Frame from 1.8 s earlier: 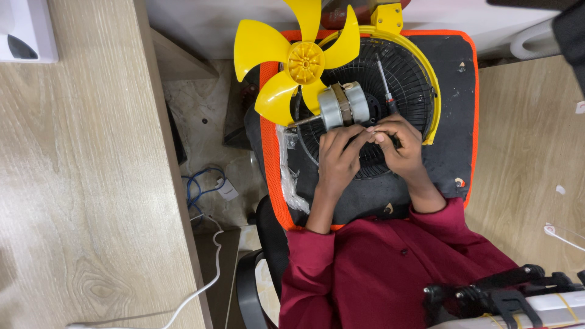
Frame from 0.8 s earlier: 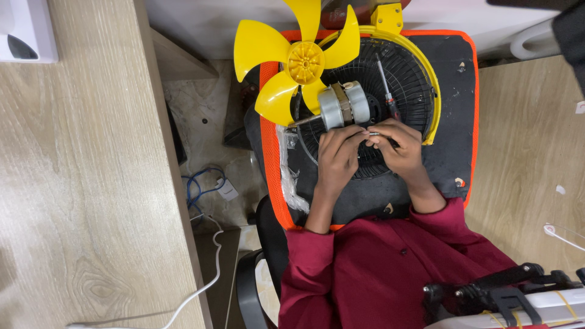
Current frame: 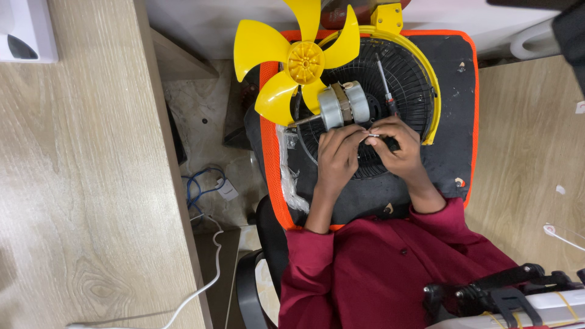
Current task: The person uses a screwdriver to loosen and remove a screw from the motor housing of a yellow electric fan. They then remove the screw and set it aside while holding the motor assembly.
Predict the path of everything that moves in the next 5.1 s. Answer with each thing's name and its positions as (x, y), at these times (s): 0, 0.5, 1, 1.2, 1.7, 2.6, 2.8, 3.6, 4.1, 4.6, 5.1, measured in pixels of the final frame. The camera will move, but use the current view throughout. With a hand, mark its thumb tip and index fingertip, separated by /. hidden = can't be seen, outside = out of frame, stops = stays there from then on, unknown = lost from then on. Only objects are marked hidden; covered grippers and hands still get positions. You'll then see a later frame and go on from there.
small silver screw: (373, 135) (374, 134) (385, 127) (389, 127) (363, 147) (374, 145) (376, 145) (381, 139) stops
left hand: (357, 140)/(365, 133) (358, 139)/(364, 131) (364, 140)/(365, 133) (367, 145)/(370, 136) (347, 159)/(351, 152) (352, 155)/(353, 152) (366, 153)/(369, 143) (381, 144)/(376, 134) stops
right hand: (369, 139)/(374, 129) (369, 138)/(375, 129) (387, 130)/(391, 123) (393, 130)/(397, 122) (372, 150)/(368, 146) (371, 145)/(371, 138) (377, 144)/(376, 138) (387, 140)/(390, 133) stops

